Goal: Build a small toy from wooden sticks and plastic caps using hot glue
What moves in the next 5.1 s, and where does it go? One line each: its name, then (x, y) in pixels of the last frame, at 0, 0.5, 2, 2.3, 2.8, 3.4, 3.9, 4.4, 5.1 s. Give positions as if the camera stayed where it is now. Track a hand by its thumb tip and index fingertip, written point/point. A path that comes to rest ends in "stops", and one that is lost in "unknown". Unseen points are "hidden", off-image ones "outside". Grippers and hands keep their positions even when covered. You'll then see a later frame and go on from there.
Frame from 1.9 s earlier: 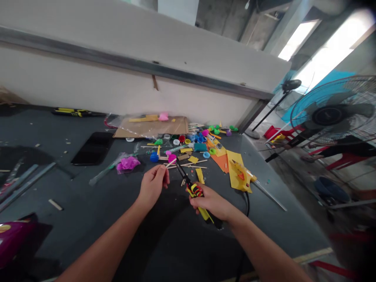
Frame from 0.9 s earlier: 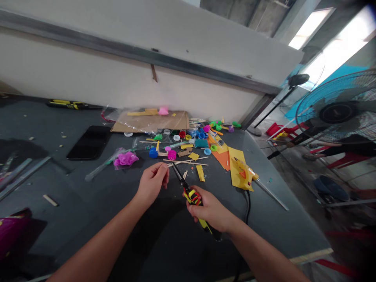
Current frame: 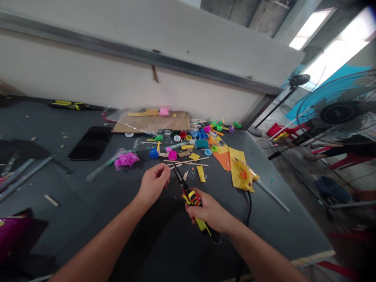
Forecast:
short wooden stick: (172, 167) (173, 167) (173, 166) (173, 166) (174, 168) (175, 170) stops
left hand: (169, 171)/(168, 178) (172, 168)/(171, 178) (173, 168)/(171, 179) (173, 168)/(170, 180) (175, 170)/(170, 180) (176, 172)/(171, 179) (178, 171)/(175, 183) stops
right hand: (189, 212)/(184, 201) (190, 213)/(184, 201) (191, 217)/(185, 198) (190, 217)/(184, 197) (191, 217)/(184, 197) (192, 217)/(184, 197) (194, 220)/(187, 200) (191, 218)/(183, 197) (192, 215)/(186, 205)

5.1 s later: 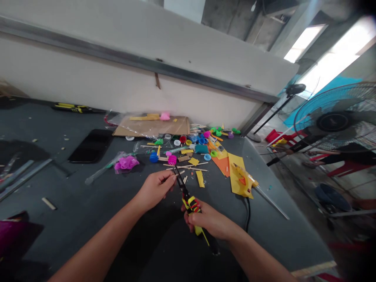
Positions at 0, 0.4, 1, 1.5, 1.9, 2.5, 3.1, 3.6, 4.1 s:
left hand: (176, 177)/(173, 188) (178, 176)/(174, 188) (177, 172)/(175, 184) (176, 175)/(172, 186) (177, 175)/(172, 187) (177, 172)/(176, 186) (176, 176)/(171, 188) (178, 175)/(174, 188) (178, 169)/(178, 185)

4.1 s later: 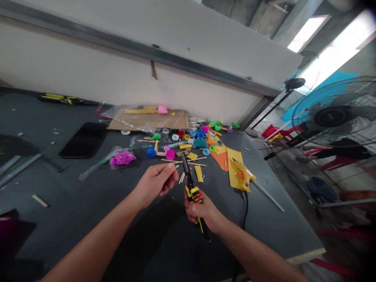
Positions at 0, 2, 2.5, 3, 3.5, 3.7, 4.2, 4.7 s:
yellow and black pliers: (194, 194) (197, 203) stops
short wooden stick: (176, 166) hidden (173, 167) (178, 174) (180, 174) (181, 175) (168, 165) (167, 166)
tiny wooden stick piece: (247, 149) (230, 142) (216, 151) (183, 174) (184, 173) (185, 174) (198, 157) hidden
right hand: (187, 211)/(187, 198) (228, 139)/(229, 139) (193, 140)/(192, 135) (182, 175)/(181, 174) (185, 173)/(183, 174) (184, 175)/(183, 175) (195, 162)/(192, 159) (186, 174)/(187, 174)

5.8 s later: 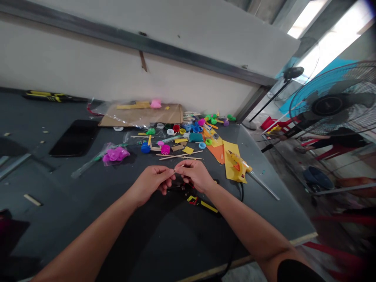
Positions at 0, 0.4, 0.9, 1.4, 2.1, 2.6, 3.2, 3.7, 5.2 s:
short wooden stick: (174, 171) (174, 171) (175, 170) (176, 170) (175, 170) (174, 170) (175, 170) (176, 174) (159, 157)
second short wooden stick: (178, 168) (179, 167) (180, 166) (181, 165) (180, 166) (178, 167) (179, 166) (182, 169) (164, 154)
left hand: (175, 171)/(175, 179) (176, 171)/(177, 178) (176, 173)/(172, 183) (178, 174)/(176, 181) (176, 173)/(172, 183) (178, 174)/(176, 185) (177, 173)/(181, 181) (180, 176)/(180, 186) (156, 164)/(157, 174)
right hand: (176, 169)/(176, 169) (178, 167)/(177, 168) (178, 169)/(175, 166) (179, 166)/(177, 166) (179, 166)/(177, 167) (176, 168)/(175, 169) (178, 165)/(175, 168) (180, 168)/(177, 172) (193, 209)/(184, 198)

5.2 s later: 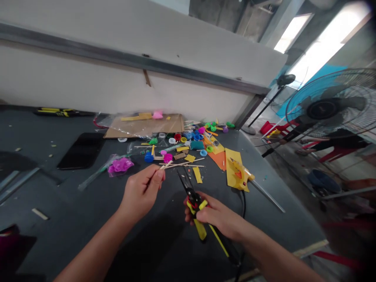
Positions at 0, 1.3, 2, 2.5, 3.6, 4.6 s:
short wooden stick: (164, 167) (165, 167) (169, 172) stops
second short wooden stick: (169, 164) (168, 165) (173, 168) stops
right hand: (199, 218)/(189, 206) (197, 214)/(189, 209) (196, 223)/(187, 214) stops

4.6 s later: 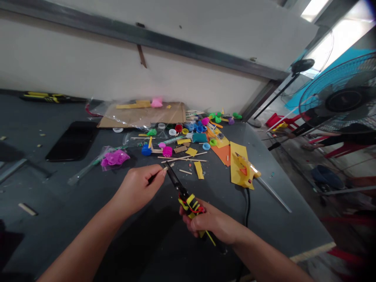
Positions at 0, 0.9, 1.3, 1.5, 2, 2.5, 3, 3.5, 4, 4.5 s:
left hand: (165, 172)/(156, 186) (165, 171)/(159, 182) (165, 171)/(157, 184) (166, 171)/(159, 184) (165, 170)/(162, 185) (167, 171)/(164, 182) (168, 174)/(166, 183) stops

